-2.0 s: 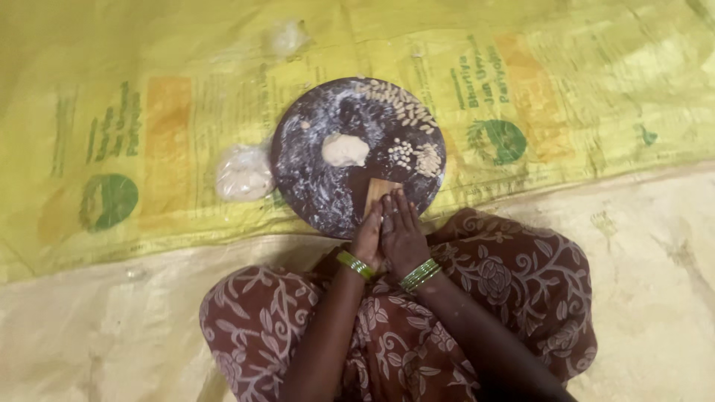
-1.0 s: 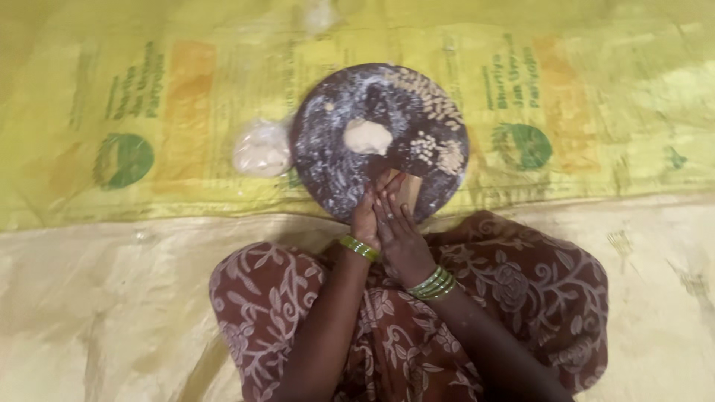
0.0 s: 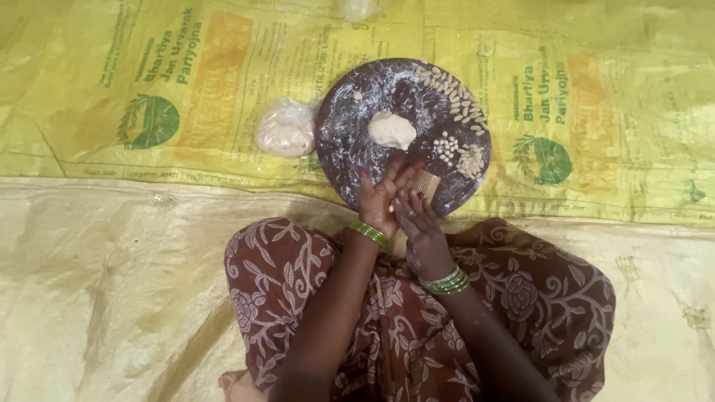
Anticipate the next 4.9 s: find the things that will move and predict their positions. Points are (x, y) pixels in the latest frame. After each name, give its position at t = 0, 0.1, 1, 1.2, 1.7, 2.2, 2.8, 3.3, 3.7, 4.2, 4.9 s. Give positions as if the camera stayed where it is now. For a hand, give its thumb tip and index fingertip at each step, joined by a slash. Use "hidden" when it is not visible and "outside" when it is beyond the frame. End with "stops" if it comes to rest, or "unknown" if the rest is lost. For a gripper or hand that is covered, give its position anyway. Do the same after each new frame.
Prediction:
small dough ball: hidden hidden (426, 217) (432, 212) hidden hidden (398, 195) (400, 202) (404, 202) (405, 197) (405, 192)
left hand: (352, 170)/(402, 155) (351, 168)/(400, 152) (425, 205)/(435, 200) (428, 212)/(439, 204) (422, 201)/(428, 192) (409, 197)/(411, 202) (389, 192)/(399, 196) (389, 194)/(399, 204) (391, 195)/(404, 203) (389, 189)/(405, 199) (388, 184)/(407, 195)
right hand: (416, 220)/(394, 200) (406, 225)/(389, 216) (434, 220)/(430, 215) (439, 214)/(434, 206) (431, 205)/(425, 198) (421, 203)/(418, 206) (437, 213)/(435, 211) (436, 214)/(427, 216) (432, 212)/(424, 217) (452, 167)/(448, 173) (466, 154)/(465, 147)

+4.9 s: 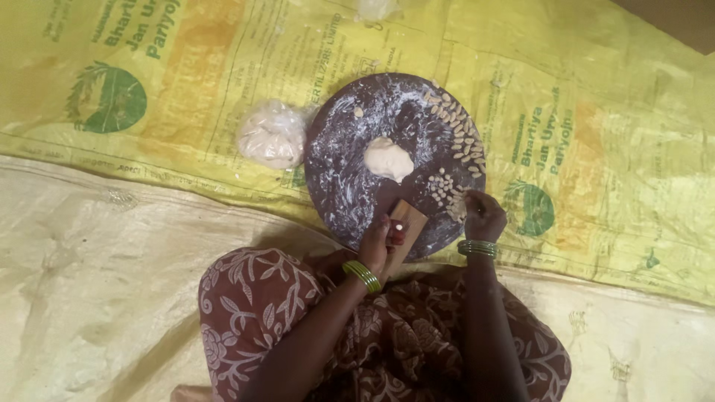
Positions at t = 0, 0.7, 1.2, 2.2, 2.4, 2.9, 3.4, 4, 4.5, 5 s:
left hand: (383, 216)/(400, 228) (377, 214)/(401, 227) (369, 212)/(393, 215) (365, 206)/(390, 210) (363, 202)/(396, 203) (407, 234)/(424, 223) (384, 369)/(375, 358) (383, 368)/(376, 354) (370, 370)/(379, 350) (394, 268)/(396, 265)
right hand: (469, 197)/(469, 190) (414, 214)/(410, 213) (401, 179)/(410, 179) (435, 204)/(435, 199) (423, 246)/(417, 242) (404, 251)/(408, 251) (379, 266)/(364, 255) (364, 286)/(364, 281) (364, 301)/(364, 298) (435, 247)/(433, 231)

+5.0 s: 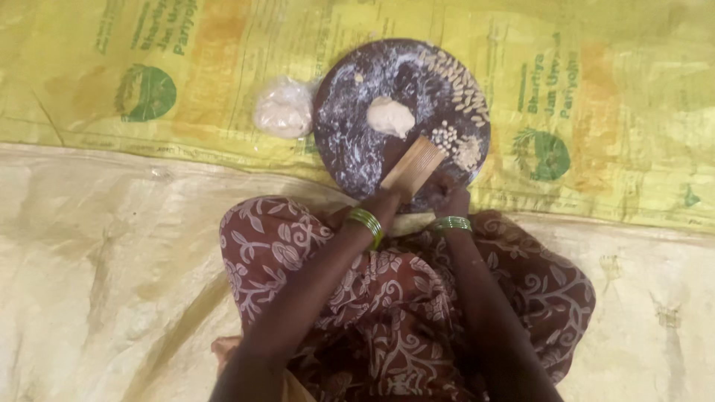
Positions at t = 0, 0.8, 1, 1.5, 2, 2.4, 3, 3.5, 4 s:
small dough ball: hidden (376, 198) (374, 201) hidden hidden hidden hidden (424, 202) hidden
left hand: (390, 209)/(393, 208) (341, 162)/(394, 151) (338, 161)/(394, 151) (355, 167)/(402, 162) (336, 162)/(384, 155) (335, 162)/(384, 152) (329, 166)/(380, 150) (335, 166)/(378, 154) (336, 165)/(378, 152)
right hand: (431, 194)/(428, 180) (386, 193)/(387, 193) (376, 201)/(377, 196) (372, 198)/(377, 182) (376, 195)/(358, 181) (386, 206)/(356, 188) (385, 202)/(369, 192) (433, 210)/(435, 194) (523, 157)/(501, 166)

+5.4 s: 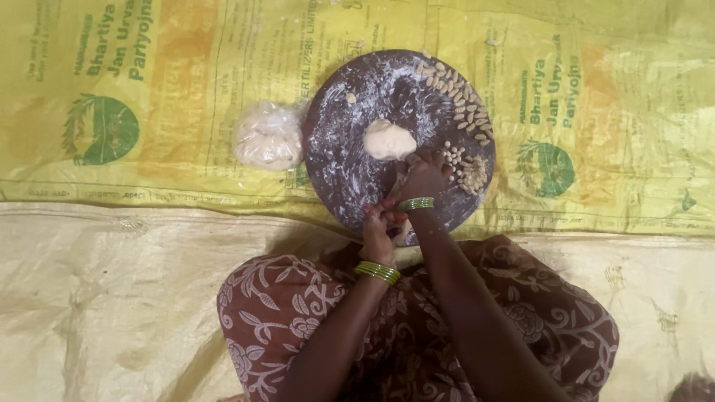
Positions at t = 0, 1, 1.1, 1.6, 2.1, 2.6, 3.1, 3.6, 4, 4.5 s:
left hand: (365, 206)/(393, 202) (359, 205)/(386, 203) (359, 204)/(385, 202) (397, 210)/(402, 210) (424, 232)/(431, 228) (404, 221)/(407, 226) (400, 221)/(406, 222) (396, 219)/(403, 217) stops
right hand: (400, 163)/(408, 161) (409, 179)/(415, 169) (409, 179)/(414, 167) (439, 221)/(434, 212) (432, 230)/(427, 235) (421, 236)/(415, 224) (431, 219)/(428, 216) (418, 226)/(420, 220) (420, 233)/(409, 215) (420, 231)/(412, 223)

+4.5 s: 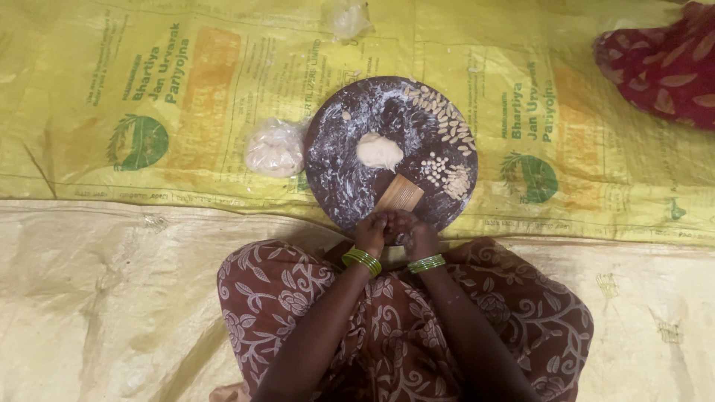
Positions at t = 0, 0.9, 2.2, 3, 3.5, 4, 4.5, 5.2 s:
right hand: (405, 230)/(398, 221) (409, 242)/(404, 230) (404, 242)/(395, 223) (394, 233)/(392, 228) (407, 234)/(402, 224) (406, 226)/(404, 232) (411, 230)/(404, 216) (453, 168)/(452, 172)

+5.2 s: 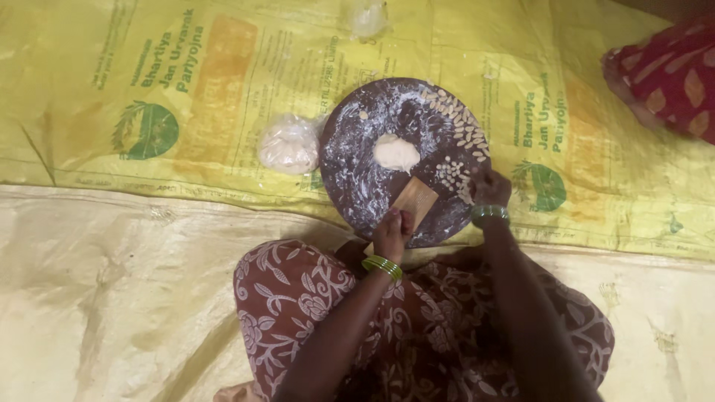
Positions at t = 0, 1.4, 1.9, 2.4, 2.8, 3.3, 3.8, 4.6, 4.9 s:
left hand: (392, 209)/(407, 220) (404, 212)/(416, 222) (403, 213)/(417, 220) (403, 212)/(417, 221) (403, 211)/(417, 219) (401, 208)/(417, 217) (389, 202)/(414, 206) (395, 203)/(435, 201) (391, 209)/(417, 198)
right hand: (474, 172)/(471, 176) (407, 174)/(419, 170) (412, 170)/(412, 164) (409, 176)/(411, 170) (411, 169)/(416, 168) (424, 172)/(417, 166) (438, 230)/(436, 224) (412, 256)/(406, 226) (415, 238)/(408, 219)

